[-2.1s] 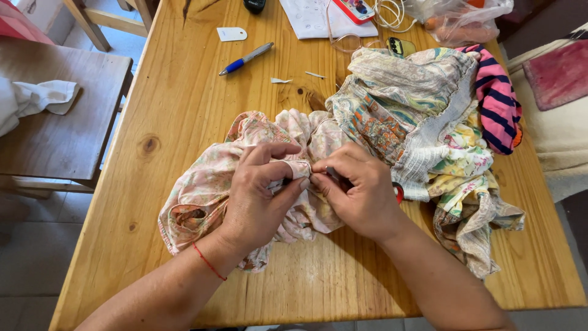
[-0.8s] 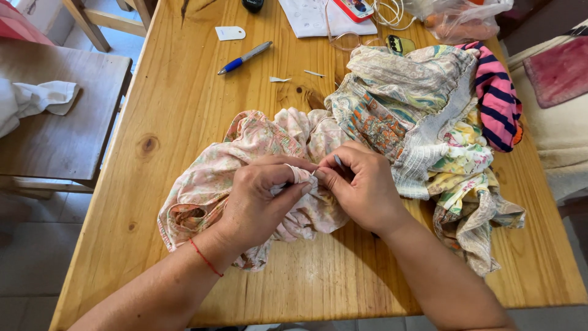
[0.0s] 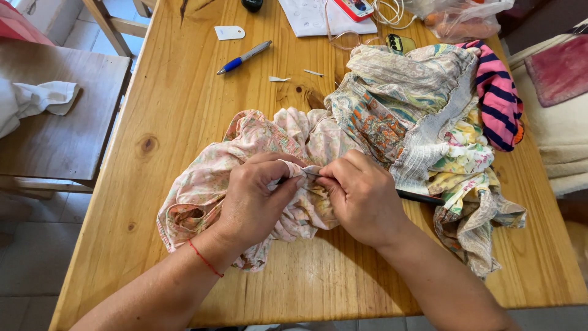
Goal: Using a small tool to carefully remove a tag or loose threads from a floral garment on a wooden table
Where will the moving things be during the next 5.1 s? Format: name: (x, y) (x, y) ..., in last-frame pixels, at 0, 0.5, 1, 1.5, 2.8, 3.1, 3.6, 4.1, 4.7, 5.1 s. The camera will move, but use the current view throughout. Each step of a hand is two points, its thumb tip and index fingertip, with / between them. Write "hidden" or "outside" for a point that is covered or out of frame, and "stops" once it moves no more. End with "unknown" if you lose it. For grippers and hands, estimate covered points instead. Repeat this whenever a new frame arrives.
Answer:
scissors with red and black handles: (377, 188) (376, 189) (375, 188) (375, 187) (364, 184) (364, 184) (366, 187) (366, 193) (360, 194) (361, 190)
left hand: (302, 178)/(293, 188) (303, 179)/(292, 189) (302, 179)/(293, 190) (303, 178)/(294, 189) (303, 185)/(291, 192) (310, 186)/(283, 185) (259, 179)/(265, 181) (311, 182)/(304, 170) (303, 183)/(308, 176) (306, 187)/(299, 189)
right hand: (319, 176)/(325, 178) (317, 178)/(325, 179) (317, 177)/(323, 178) (315, 176)/(321, 176) (313, 175)/(311, 157) (318, 172)/(317, 171) (325, 175)/(324, 177) (318, 174)/(318, 180) (312, 174)/(308, 180) (314, 175)/(314, 173)

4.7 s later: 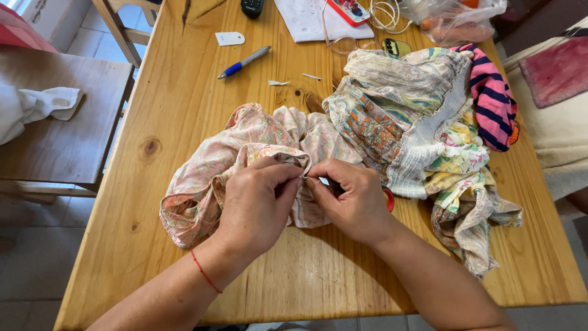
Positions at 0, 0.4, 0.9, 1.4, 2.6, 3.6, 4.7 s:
left hand: (301, 182)/(306, 176) (304, 186)/(298, 187) (297, 182)/(293, 176) (293, 180)/(290, 177) (294, 180)/(292, 176) (295, 182)/(293, 178) (301, 190)/(299, 185)
right hand: (310, 174)/(307, 179) (312, 174)/(312, 173) (311, 172)/(316, 166) (310, 177)/(314, 180) (311, 178)/(317, 180) (310, 179)/(316, 179) (311, 173)/(313, 164)

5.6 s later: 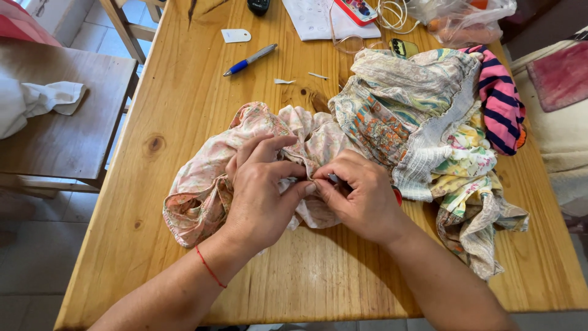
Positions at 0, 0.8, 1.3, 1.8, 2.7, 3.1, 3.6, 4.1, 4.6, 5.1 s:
scissors with red and black handles: (362, 188) (368, 188) (372, 185) (370, 199) (369, 196) (369, 194) (362, 189) (359, 189) (363, 186) (378, 184)
left hand: (313, 186)/(306, 178) (309, 187)/(306, 187) (309, 182)/(306, 182) (302, 183)/(299, 180) (304, 183)/(299, 182) (303, 181)/(299, 181) (309, 186)/(306, 184) (314, 179)/(308, 176) (310, 182)/(310, 190) (304, 179)/(305, 177)
right hand: (315, 177)/(314, 178) (320, 168)/(323, 171) (316, 168)/(329, 170) (313, 186)/(311, 186) (315, 178)/(321, 179) (315, 177)/(318, 177) (315, 172)/(316, 171) (314, 177)/(313, 173) (323, 169)/(324, 171) (330, 169)/(318, 148)

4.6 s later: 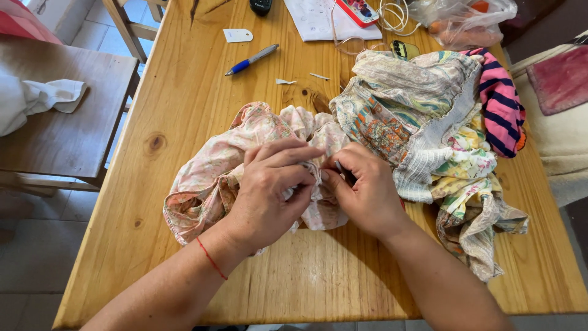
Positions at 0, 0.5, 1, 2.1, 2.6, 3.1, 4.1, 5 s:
scissors with red and black handles: (364, 187) (379, 185) (372, 189) (374, 186) (382, 174) (368, 186) stops
left hand: (311, 182)/(311, 191) (305, 179)/(306, 178) (305, 178)/(306, 178) (305, 178)/(307, 177) (308, 181)/(306, 182) (276, 174)/(282, 160) (307, 184)/(302, 180) (306, 181)/(308, 180)
right hand: (324, 169)/(325, 172) (331, 169)/(319, 148) (322, 175)/(324, 174) (327, 167)/(327, 163) (341, 153)/(342, 153) (324, 177)/(321, 175) (321, 173)/(320, 176) (321, 167)/(321, 167)

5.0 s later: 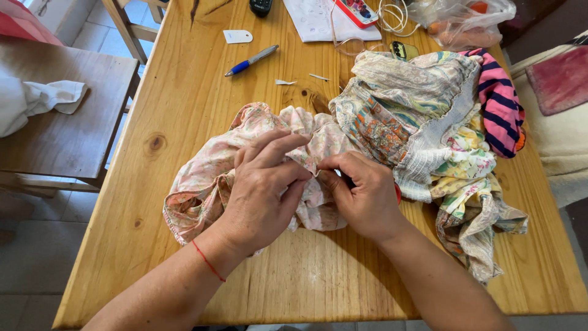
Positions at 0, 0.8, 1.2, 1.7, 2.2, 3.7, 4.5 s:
scissors with red and black handles: (365, 185) (365, 184) (377, 178) (372, 191) (372, 192) (367, 187) (363, 192)
right hand: (321, 168)/(320, 167) (318, 167)/(331, 166) (338, 164)/(324, 139) (318, 179)/(319, 178) (317, 179)/(319, 177) (317, 174)/(316, 166) (315, 177)/(311, 182)

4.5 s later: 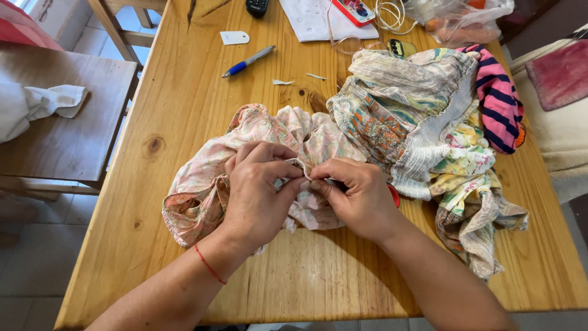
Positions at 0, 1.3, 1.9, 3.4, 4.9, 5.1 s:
scissors with red and black handles: (360, 189) (373, 185) (371, 189) (363, 185) (377, 183) (376, 185)
right hand: (312, 176)/(308, 181) (316, 175)/(313, 172) (316, 178)/(321, 177) (318, 172)/(316, 169) (327, 172)/(313, 157) (319, 174)/(320, 175)

